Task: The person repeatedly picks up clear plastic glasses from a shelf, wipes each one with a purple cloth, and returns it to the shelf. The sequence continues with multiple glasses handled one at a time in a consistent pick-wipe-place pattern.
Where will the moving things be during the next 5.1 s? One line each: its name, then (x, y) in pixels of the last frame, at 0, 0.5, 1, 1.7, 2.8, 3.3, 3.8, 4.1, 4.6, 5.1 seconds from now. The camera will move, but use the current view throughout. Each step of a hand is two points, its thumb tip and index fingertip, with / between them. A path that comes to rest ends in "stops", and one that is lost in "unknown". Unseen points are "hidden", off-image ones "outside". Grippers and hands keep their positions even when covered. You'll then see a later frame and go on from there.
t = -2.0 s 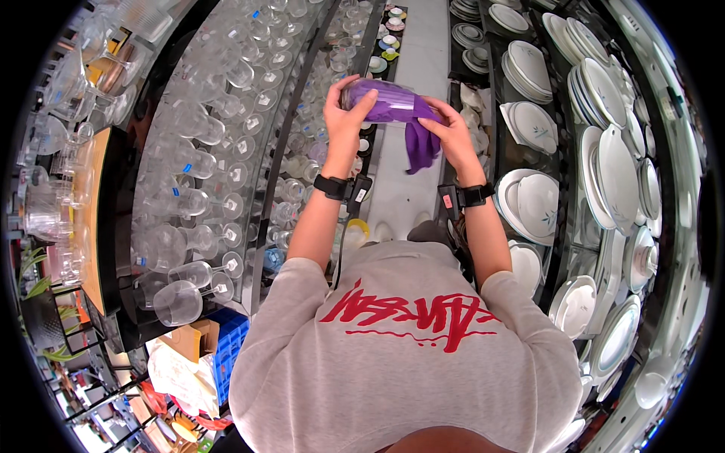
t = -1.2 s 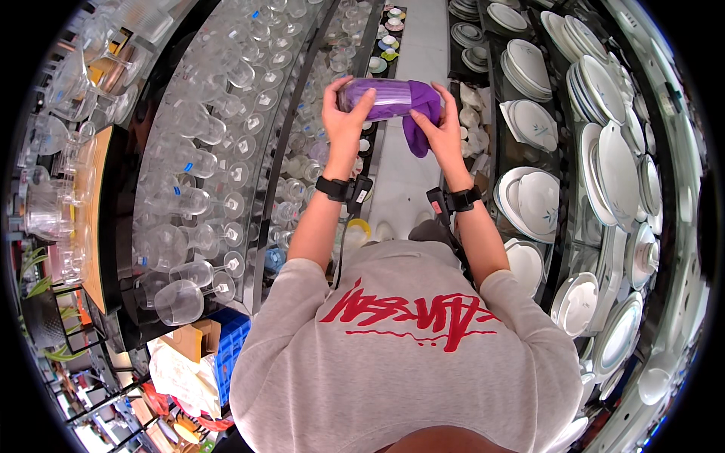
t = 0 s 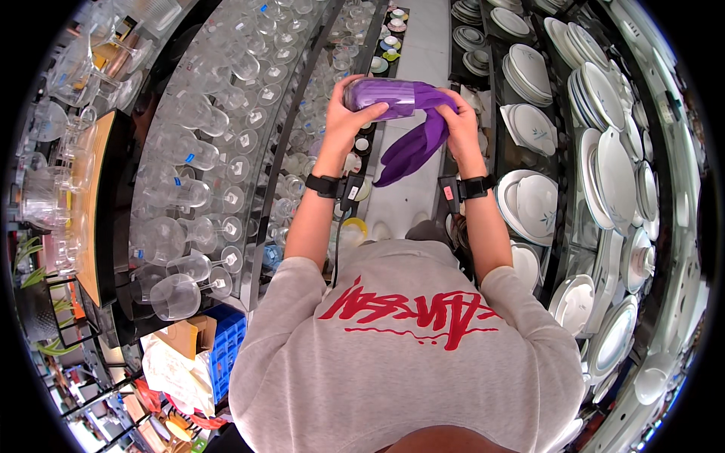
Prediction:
purple cloth: (424, 122) (425, 124) (435, 113) (429, 132) (361, 143) (399, 135) (411, 144) (412, 148) (416, 145) (417, 153)
tall clear glass: (381, 99) (385, 98) (371, 94) (389, 113) (317, 153) (292, 167) stops
left hand: (387, 107)/(364, 77) (389, 105)/(367, 78) (372, 99)/(351, 79) (388, 111)/(381, 99) (328, 154)/(302, 148) (295, 165)/(278, 184) (300, 157)/(273, 172) (300, 161)/(275, 171) (282, 159)/(271, 167) (275, 178)/(271, 177)
right hand: (435, 104)/(432, 91) (415, 120)/(423, 84) (456, 102)/(455, 93) (423, 113)/(418, 113) (365, 132)/(373, 133) (402, 129)/(406, 135) (416, 136)/(418, 141) (418, 141)/(421, 145) (421, 138)/(423, 143) (422, 146)/(425, 150)

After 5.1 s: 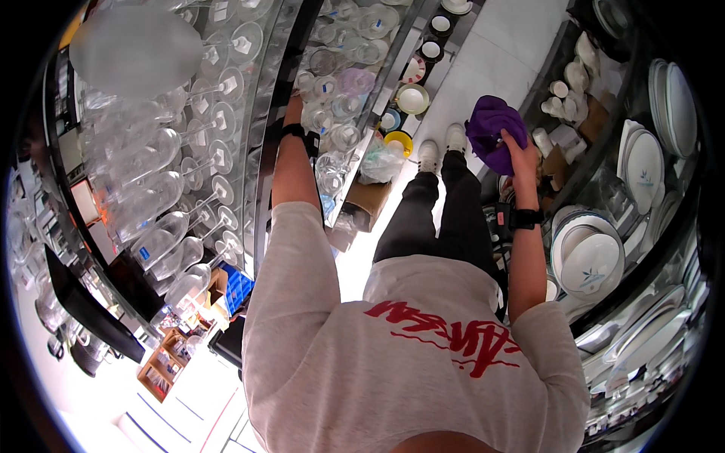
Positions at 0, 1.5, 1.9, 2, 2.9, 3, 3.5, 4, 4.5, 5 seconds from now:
purple cloth: (495, 133) (495, 137) (509, 156) (518, 171) (501, 216) (511, 220) (600, 180) (562, 233) (513, 241) (533, 215)
clear tumbler with blue sticker: hidden (325, 98) (421, 74) (448, 74) (548, 184) (554, 182) (543, 133) (554, 177) (557, 213) (536, 190)
left hand: (301, 93)/(297, 89) (331, 115)/(335, 111) (409, 103)/(411, 97) (434, 103)/(437, 95) (503, 199)/(511, 192) (513, 187)/(527, 173) (550, 180)/(532, 103) (537, 205)/(546, 138) (546, 215)/(556, 161) (528, 245)/(544, 146)
right hand: (505, 130)/(508, 130) (526, 137)/(513, 135) (525, 142)/(539, 140) (551, 150)/(558, 146) (603, 174)/(583, 147) (603, 180)/(586, 153) (594, 195)/(608, 164) (574, 230)/(601, 209) (604, 237)/(604, 191) (608, 217)/(606, 179)

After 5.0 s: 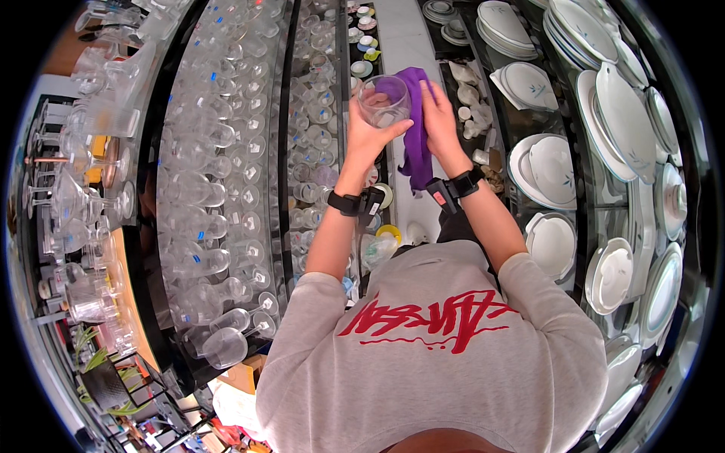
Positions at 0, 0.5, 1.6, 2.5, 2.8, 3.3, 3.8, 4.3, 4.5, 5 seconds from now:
purple cloth: (415, 125) (451, 108) (397, 115) (405, 128) (404, 136) (412, 144) (414, 140) (408, 137) (403, 137) (414, 137)
clear tumbler with blue sticker: (383, 102) (383, 109) (362, 103) (368, 114) (368, 112) (387, 120) (381, 117) (379, 116) (377, 117) (372, 115)
left hand: (407, 123)/(373, 90) (395, 127)/(379, 86) (371, 123)/(354, 85) (368, 130)/(365, 92) (369, 128)/(365, 91) (377, 132)/(387, 102) (377, 132)/(380, 98) (377, 131)/(375, 97) (378, 133)/(377, 98) (373, 132)/(370, 96)
right hand: (428, 84)/(419, 80) (401, 117)/(395, 109) (397, 125)/(401, 86) (396, 126)/(393, 101) (401, 122)/(400, 93) (399, 122)/(396, 112) (409, 115)/(404, 104) (409, 112)/(415, 108) (405, 118)/(404, 107) (411, 114)/(408, 110)

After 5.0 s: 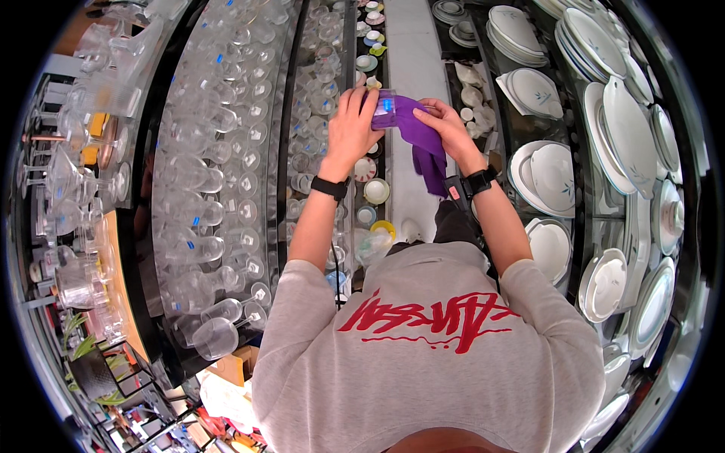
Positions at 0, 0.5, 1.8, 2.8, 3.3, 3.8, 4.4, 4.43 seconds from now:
purple cloth: (419, 134) (411, 114) (451, 96) (428, 119) (441, 118) (443, 124) (428, 121) (427, 120)
clear tumbler with blue sticker: (378, 109) (389, 113) (367, 111) (302, 185) (292, 208) hidden hidden hidden
left hand: (379, 126)/(379, 90) (386, 130)/(388, 93) (382, 130)/(353, 101) (300, 194)/(291, 188) (290, 207)/(278, 201) (284, 181)/(280, 188) (294, 178)/(292, 186) (294, 178)/(292, 185)
right hand: (418, 111)/(415, 106) (408, 112)/(411, 101) (470, 97)/(457, 88) (440, 117)/(431, 115) (453, 116)/(445, 116) (456, 120)/(448, 122) (440, 117)/(432, 119) (438, 117)/(430, 119)

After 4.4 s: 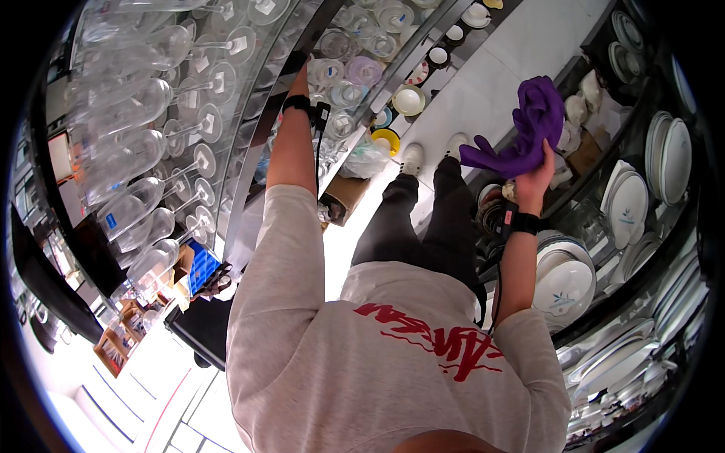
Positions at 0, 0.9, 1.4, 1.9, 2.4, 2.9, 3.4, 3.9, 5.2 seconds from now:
purple cloth: (531, 129) (516, 108) (514, 111) (506, 99) (511, 114) (533, 121) (489, 90) (599, 187) (601, 294)
pinkish textured glass: (364, 70) (364, 70) (364, 70) (364, 70) (367, 69) (384, 79) (429, 98) (535, 163) (565, 229)
left hand: (317, 55)/(310, 59) (324, 49)/(317, 54) (322, 48)/(315, 54) (324, 63)/(303, 69) (378, 76)/(349, 68) (393, 86)/(359, 62) (485, 124)/(481, 56) (515, 209)/(565, 140) (570, 223)/(580, 178)
right hand: (546, 143)/(536, 130) (532, 119)/(523, 107) (530, 122)/(521, 110) (523, 109)/(512, 97) (526, 123)/(516, 112) (551, 137)/(540, 121) (492, 129)/(525, 105) (562, 223)/(577, 177) (534, 297)/(600, 271)

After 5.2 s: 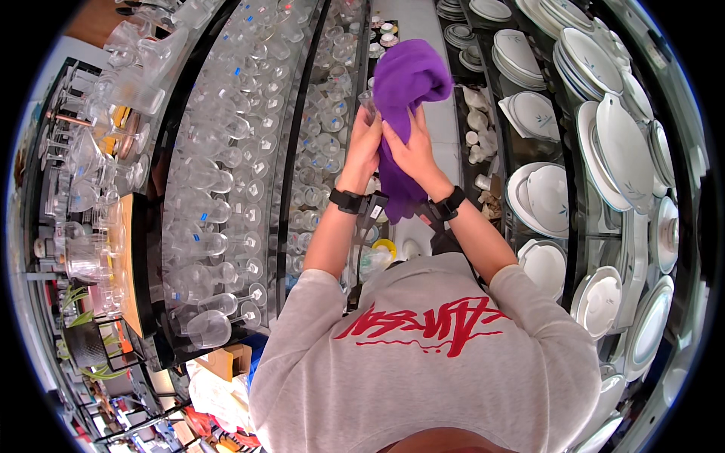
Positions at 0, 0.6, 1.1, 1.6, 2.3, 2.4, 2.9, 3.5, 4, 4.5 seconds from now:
purple cloth: (406, 96) (394, 98) (395, 101) (396, 112) (413, 114) (412, 126) (399, 153) (412, 139) (409, 116) (375, 152)
pinkish textured glass: (372, 104) (361, 113) (358, 116) (351, 123) (357, 124) (356, 123) (366, 130) (363, 139) (371, 138) (360, 148)
left hand: (382, 106)/(383, 100) (354, 113)/(366, 107) (363, 116)/(371, 108) (323, 113)/(362, 104) (326, 114)/(367, 103) (324, 112)/(366, 102) (339, 118)/(375, 114) (350, 131)/(369, 119) (361, 131)/(369, 122) (357, 134)/(363, 128)
right hand: (386, 122)/(397, 96) (384, 106)/(386, 95) (382, 117)/(385, 104) (393, 126)/(387, 111) (424, 118)/(422, 105) (423, 122)/(419, 108) (392, 137)/(399, 97) (431, 98)/(420, 107) (415, 99)/(401, 101) (370, 145)/(370, 124)

